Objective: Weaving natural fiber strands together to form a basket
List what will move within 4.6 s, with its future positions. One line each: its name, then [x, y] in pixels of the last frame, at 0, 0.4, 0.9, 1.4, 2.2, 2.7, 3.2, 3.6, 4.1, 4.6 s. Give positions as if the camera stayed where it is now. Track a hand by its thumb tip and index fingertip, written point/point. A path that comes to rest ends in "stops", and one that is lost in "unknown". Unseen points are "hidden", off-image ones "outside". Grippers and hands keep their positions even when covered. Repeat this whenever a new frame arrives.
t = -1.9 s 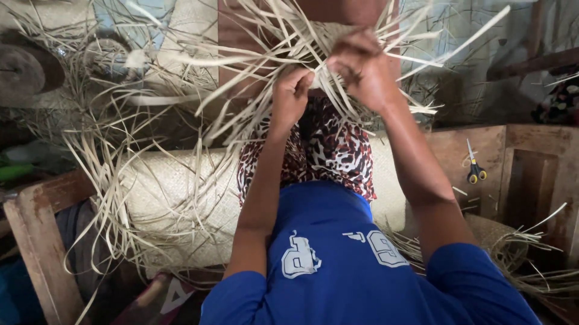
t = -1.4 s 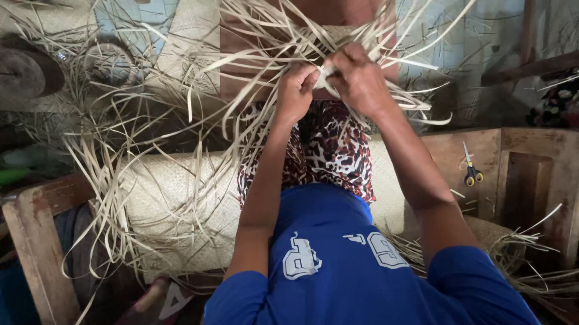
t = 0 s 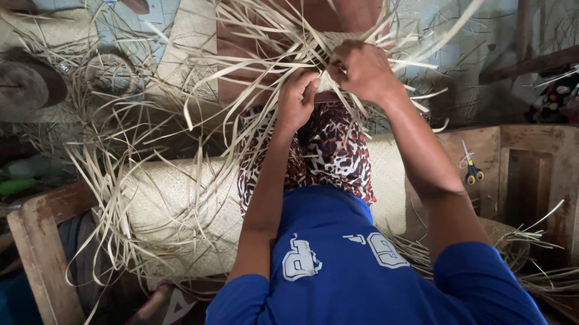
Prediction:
partly woven straw basket: [335, 58] [336, 60] [337, 63] [336, 65] [339, 65] [337, 61] [338, 68] [338, 69] [339, 69] [345, 72]
left hand: [315, 81]/[318, 77] [320, 81]/[321, 78] [318, 85]/[321, 79] [319, 85]/[322, 78] [321, 85]/[323, 85] [319, 83]/[322, 82] [323, 88]/[326, 82] [327, 94]/[328, 86] [326, 97]/[331, 92] [329, 95]/[335, 88]
right hand: [341, 71]/[336, 71] [327, 67]/[325, 67] [325, 67]/[319, 75] [322, 66]/[324, 71] [341, 106]/[338, 108] [328, 88]/[321, 78] [334, 66]/[323, 80] [339, 69]/[327, 76] [328, 82]/[332, 83] [338, 68]/[339, 77]

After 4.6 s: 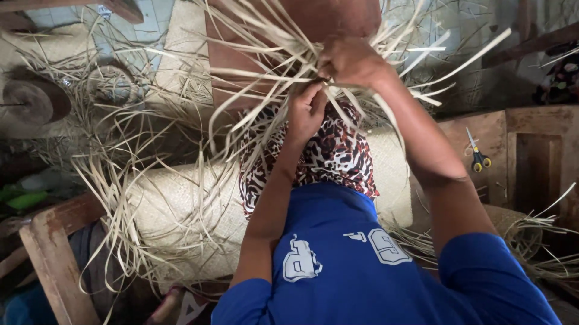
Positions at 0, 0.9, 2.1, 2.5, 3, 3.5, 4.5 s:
right hand: [329, 64]/[331, 74] [334, 105]/[336, 103] [345, 83]/[326, 85] [351, 69]/[329, 76] [334, 88]/[336, 85] [336, 93]/[333, 81] [340, 108]/[338, 103]

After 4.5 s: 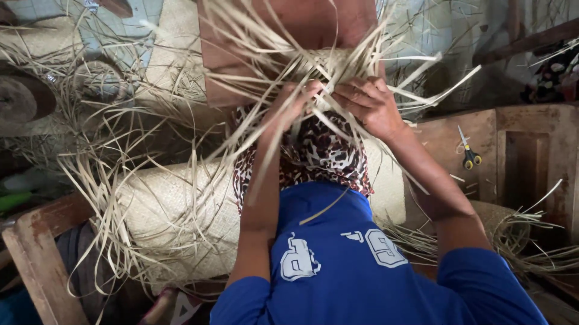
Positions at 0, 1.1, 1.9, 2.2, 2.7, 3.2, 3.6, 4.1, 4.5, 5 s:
partly woven straw basket: [337, 72] [339, 75] [334, 78] [333, 76] [334, 80] [331, 78] [327, 80] [327, 76] [332, 76] [335, 73]
left hand: [316, 88]/[320, 92] [331, 90]/[327, 96] [320, 84]/[326, 88] [314, 98]/[330, 90] [326, 105]/[320, 101] [324, 102]/[322, 96] [313, 102]/[315, 101] [314, 96]/[318, 90] [321, 101]/[324, 93] [324, 95]/[324, 90]
right hand: [337, 104]/[335, 99] [343, 51]/[336, 61] [331, 77]/[329, 80] [310, 108]/[302, 105] [284, 153]/[283, 152] [306, 88]/[303, 92] [313, 54]/[311, 57] [323, 96]/[323, 93] [315, 87]/[308, 89] [325, 80]/[323, 69]

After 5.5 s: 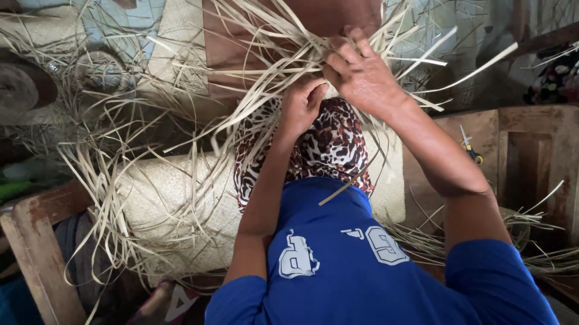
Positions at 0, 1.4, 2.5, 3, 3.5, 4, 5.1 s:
left hand: [327, 87]/[327, 80] [325, 90]/[328, 83] [321, 86]/[321, 85] [323, 89]/[326, 89] [321, 88]/[324, 88] [326, 91]/[325, 95] [324, 89]/[327, 87]
right hand: [337, 81]/[331, 72] [321, 75]/[322, 77] [332, 87]/[321, 84] [325, 71]/[330, 75] [328, 68]/[326, 74] [336, 83]/[322, 71] [340, 89]/[333, 80]

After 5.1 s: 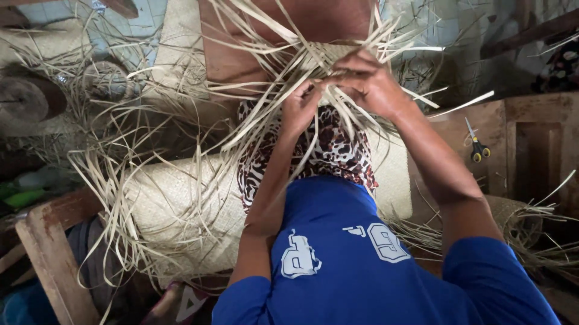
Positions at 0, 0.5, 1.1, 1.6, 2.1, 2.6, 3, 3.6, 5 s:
partly woven straw basket: [338, 70] [337, 74] [341, 72] [339, 71] [345, 75] [340, 74] [346, 76] [351, 75] [343, 74]
left hand: [321, 89]/[324, 87] [323, 90]/[326, 88] [329, 92]/[326, 92] [321, 88]/[323, 88] [333, 89]/[328, 86] [336, 95]/[329, 77] [339, 93]/[335, 90] [340, 88]/[337, 85] [325, 100]/[327, 96]
right hand: [337, 88]/[329, 80] [330, 65]/[327, 71] [330, 87]/[328, 78] [340, 101]/[341, 102] [323, 126]/[318, 124] [332, 100]/[340, 101] [385, 51]/[375, 66] [348, 72]/[347, 80] [336, 94]/[328, 85]

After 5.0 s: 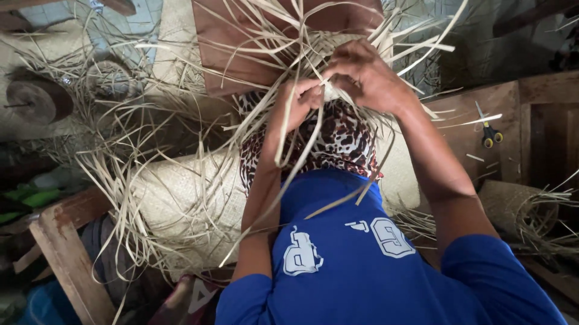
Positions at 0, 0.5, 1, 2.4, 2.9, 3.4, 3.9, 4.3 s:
partly woven straw basket: [338, 63] [338, 62] [334, 60] [342, 57] [349, 61] stops
left hand: [321, 91]/[324, 86] [299, 106]/[307, 100] [225, 148]/[237, 125] [327, 75]/[327, 73] [322, 75]/[326, 74] [327, 76]/[332, 72] [330, 78]/[334, 74] [332, 68]/[335, 72]
right hand: [332, 84]/[322, 75] [319, 77]/[331, 77] [319, 70]/[329, 71] [337, 68]/[344, 73] [397, 37]/[395, 37] [339, 69]/[331, 53] [345, 67]/[345, 76] [339, 94]/[342, 97]

